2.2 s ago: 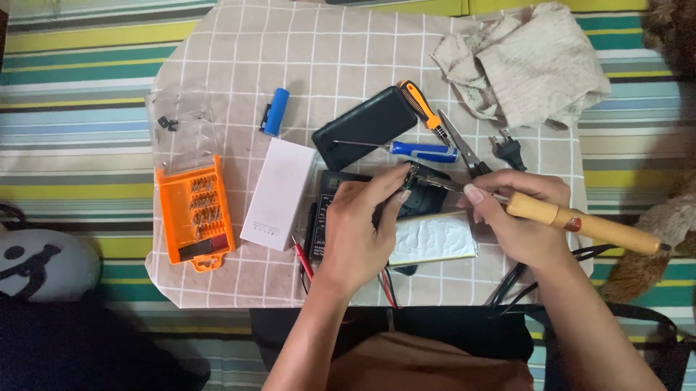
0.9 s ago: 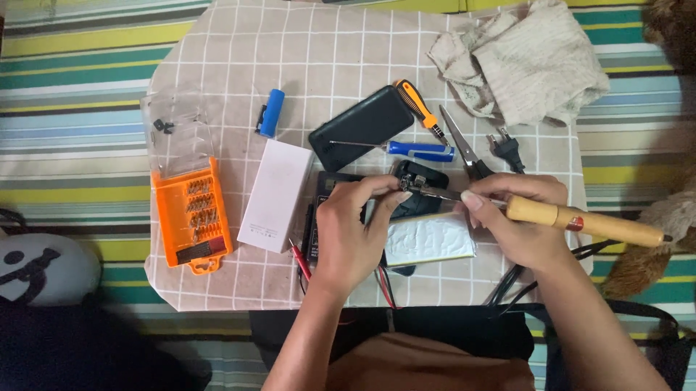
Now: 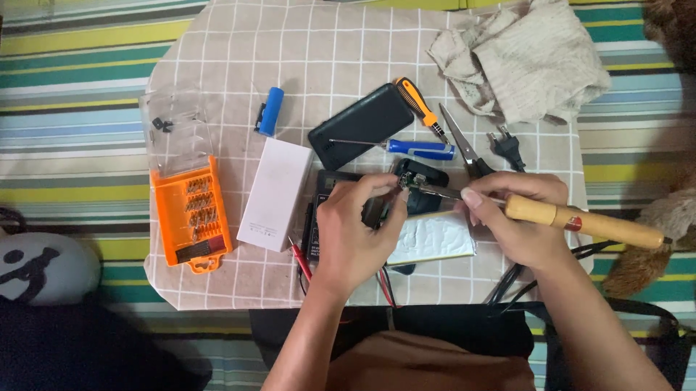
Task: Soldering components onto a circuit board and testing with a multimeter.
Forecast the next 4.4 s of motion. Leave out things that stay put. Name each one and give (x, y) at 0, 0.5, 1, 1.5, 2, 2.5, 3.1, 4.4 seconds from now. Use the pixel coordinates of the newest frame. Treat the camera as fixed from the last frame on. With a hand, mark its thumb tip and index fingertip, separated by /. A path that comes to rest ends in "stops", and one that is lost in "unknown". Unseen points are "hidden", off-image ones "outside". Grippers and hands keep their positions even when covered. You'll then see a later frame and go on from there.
wooden-handled soldering iron: (536, 212) (550, 211) (542, 213) (542, 213) (540, 213) (544, 211) (541, 211) (534, 213)
small green circuit board: (402, 186) (402, 195) (400, 179) (400, 179) (404, 178) (426, 187) (411, 193) (406, 206)
left hand: (402, 196)/(397, 182) (413, 202)/(408, 188) (395, 188)/(399, 168) (392, 187)/(400, 169) (391, 189)/(401, 170) (390, 188)/(407, 175) (391, 194)/(404, 184) (394, 205)/(404, 173)
right hand: (462, 191)/(463, 201) (474, 191)/(472, 204) (470, 184)/(472, 200) (471, 182)/(474, 200) (471, 183)/(470, 193) (471, 179)/(470, 187) (465, 184)/(462, 201) (458, 196)/(462, 213)

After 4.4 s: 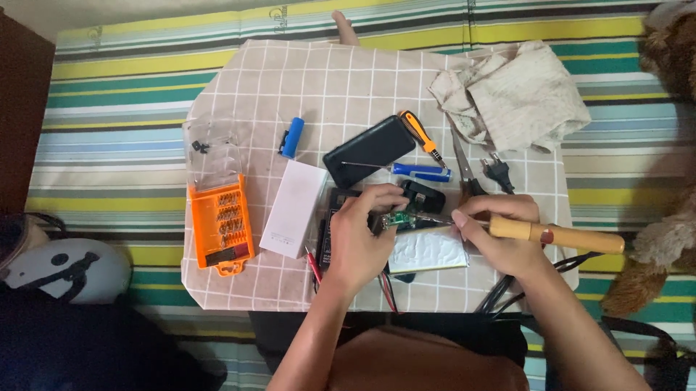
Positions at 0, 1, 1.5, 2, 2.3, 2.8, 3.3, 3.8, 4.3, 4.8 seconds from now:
wooden-handled soldering iron: (514, 229) (512, 224) (513, 229) (504, 228) (540, 223) (544, 220) (546, 217) (542, 212) (493, 221) (498, 223)
small green circuit board: (399, 218) (403, 212) (409, 209) (409, 209) (409, 209) (409, 209) (414, 193) (432, 180) (427, 177) (425, 185)
left hand: (395, 220)/(403, 192) (395, 202)/(398, 179) (394, 202)/(393, 178) (395, 202)/(394, 185) (401, 200)/(399, 187) (415, 186)/(411, 167) (406, 208)/(393, 186) (416, 203)/(410, 191) (406, 196)/(404, 199) (413, 192)/(415, 194)
right hand: (450, 213)/(453, 227) (453, 207)/(451, 218) (452, 210)/(453, 224) (445, 208)/(451, 222) (485, 193)/(480, 214) (491, 191)/(484, 209) (493, 186)/(489, 206) (506, 173)/(502, 145) (452, 196)/(464, 207) (438, 222)/(463, 205)

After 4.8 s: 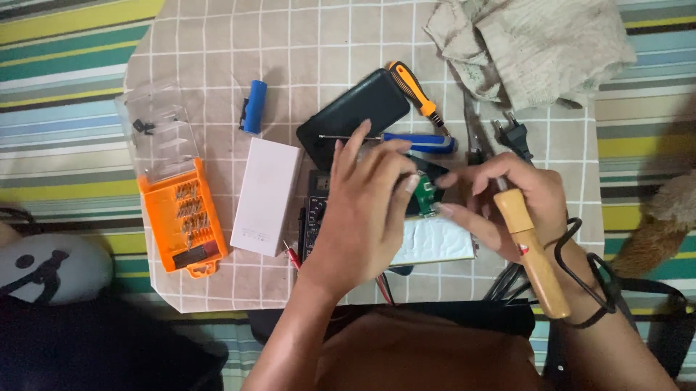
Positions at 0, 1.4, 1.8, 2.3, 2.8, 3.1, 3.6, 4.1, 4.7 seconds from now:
wooden-handled soldering iron: (515, 213) (517, 194) (552, 188) (543, 196) (552, 200) (546, 203) (551, 197) (576, 201) (600, 199)
small green circuit board: (425, 194) (433, 195) (468, 185) (453, 184) (444, 196) (447, 199) (452, 205) (457, 212) (478, 210)
black power bank shell with port openings: (419, 201) (419, 201) (410, 194) (371, 147) (419, 175) (433, 188) (444, 196) (397, 162) (466, 172)
flat silver pouch battery: (427, 239) (427, 239) (425, 236) (421, 217) (422, 234) stops
left hand: (408, 182)/(411, 182) (423, 200)/(429, 161) (421, 200)/(410, 168) (391, 138)/(361, 113) (400, 168)/(417, 162) (419, 181)/(435, 170) (441, 198)/(442, 161) (385, 176)/(387, 144) (449, 175)/(450, 146)
right hand: (440, 211)/(471, 191) (449, 182)/(484, 184) (490, 154)/(521, 167) (473, 163)/(510, 168) (462, 191)/(510, 176) (461, 201)/(500, 185) (472, 194)/(509, 178) (490, 203)/(525, 184) (505, 177)/(544, 180)

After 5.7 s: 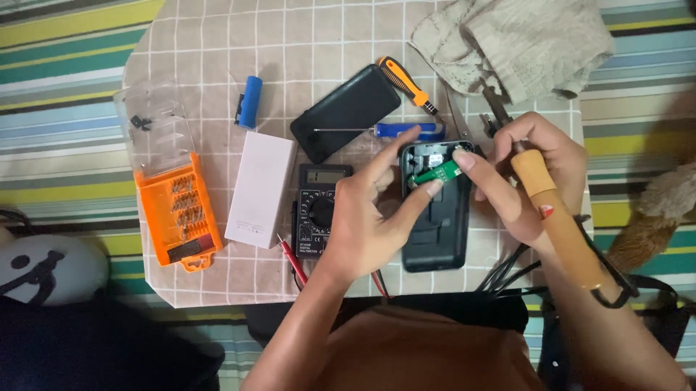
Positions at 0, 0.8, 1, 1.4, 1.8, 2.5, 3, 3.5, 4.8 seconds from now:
wooden-handled soldering iron: (534, 175) (504, 208) (506, 197) (503, 202) (502, 205) (510, 191) (509, 178) (516, 184) (531, 183)
small green circuit board: (437, 174) (434, 179) (434, 169) (430, 167) (427, 163) (424, 162) (427, 167) (430, 176) (438, 186)
left hand: (436, 187)/(420, 129) (448, 200)/(420, 130) (440, 190)/(421, 132) (426, 178)/(421, 135) (426, 178)/(418, 138) (419, 172)/(417, 145) (412, 175)/(413, 147) (420, 183)/(421, 161) (425, 189)/(419, 174)
right hand: (458, 152)/(494, 163) (450, 192)/(449, 163) (441, 181)/(447, 154) (441, 182)/(444, 152) (452, 198)/(453, 148) (432, 175)/(454, 154) (434, 186)/(450, 143) (437, 192)/(454, 153) (454, 181)/(464, 157)

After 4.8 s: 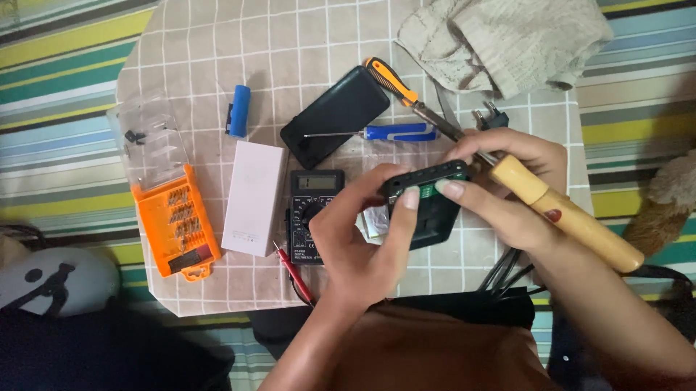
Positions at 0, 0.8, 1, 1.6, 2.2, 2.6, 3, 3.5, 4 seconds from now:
wooden-handled soldering iron: (521, 181) (501, 179) (503, 181) (498, 182) (503, 187) (506, 182) (521, 191) (533, 209) (532, 187)
small green circuit board: (425, 189) (418, 174) (419, 172) (413, 172) (411, 176) (412, 172) (419, 192) (425, 187) (431, 182)
black power bank shell with port openings: (426, 205) (429, 222) (423, 220) (419, 222) (414, 224) (417, 218) (419, 204) (436, 220) (426, 212)
left hand: (409, 195)/(404, 178) (421, 192)/(401, 175) (410, 183)/(402, 170) (406, 178)/(390, 168) (409, 184)/(378, 166) (416, 185)/(368, 141) (412, 200)/(381, 173) (407, 229)/(405, 214) (430, 182)/(413, 166)
right hand: (443, 182)/(452, 158) (428, 176)/(432, 142) (430, 185)/(435, 143) (424, 194)/(432, 145) (427, 201)/(436, 152) (431, 188)/(438, 144) (439, 198)/(441, 156) (456, 236)/(451, 198) (452, 204)/(457, 157)

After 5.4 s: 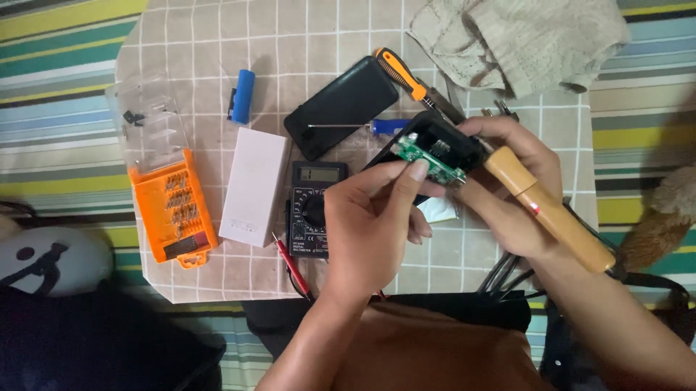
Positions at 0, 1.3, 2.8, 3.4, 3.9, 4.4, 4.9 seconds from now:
wooden-handled soldering iron: (512, 173) (518, 189) (498, 237) (533, 194) (526, 198) (529, 189) (533, 187)
small green circuit board: (428, 161) (423, 163) (411, 183) (413, 164) (411, 163) (414, 164) (408, 173)
black power bank shell with port openings: (424, 155) (417, 167) (403, 169) (410, 159) (401, 159) (403, 161) (409, 164)
left hand: (420, 168)/(434, 187) (418, 172)/(429, 198) (404, 178)/(402, 198) (404, 160)/(387, 206) (405, 165)/(389, 204) (412, 160)/(404, 178) (394, 165)/(403, 207)
right hand: (456, 178)/(459, 135) (456, 176)/(456, 147) (430, 224)/(448, 185) (463, 177)/(478, 151) (451, 187)/(470, 164) (451, 181)/(468, 162) (455, 178)/(471, 155)

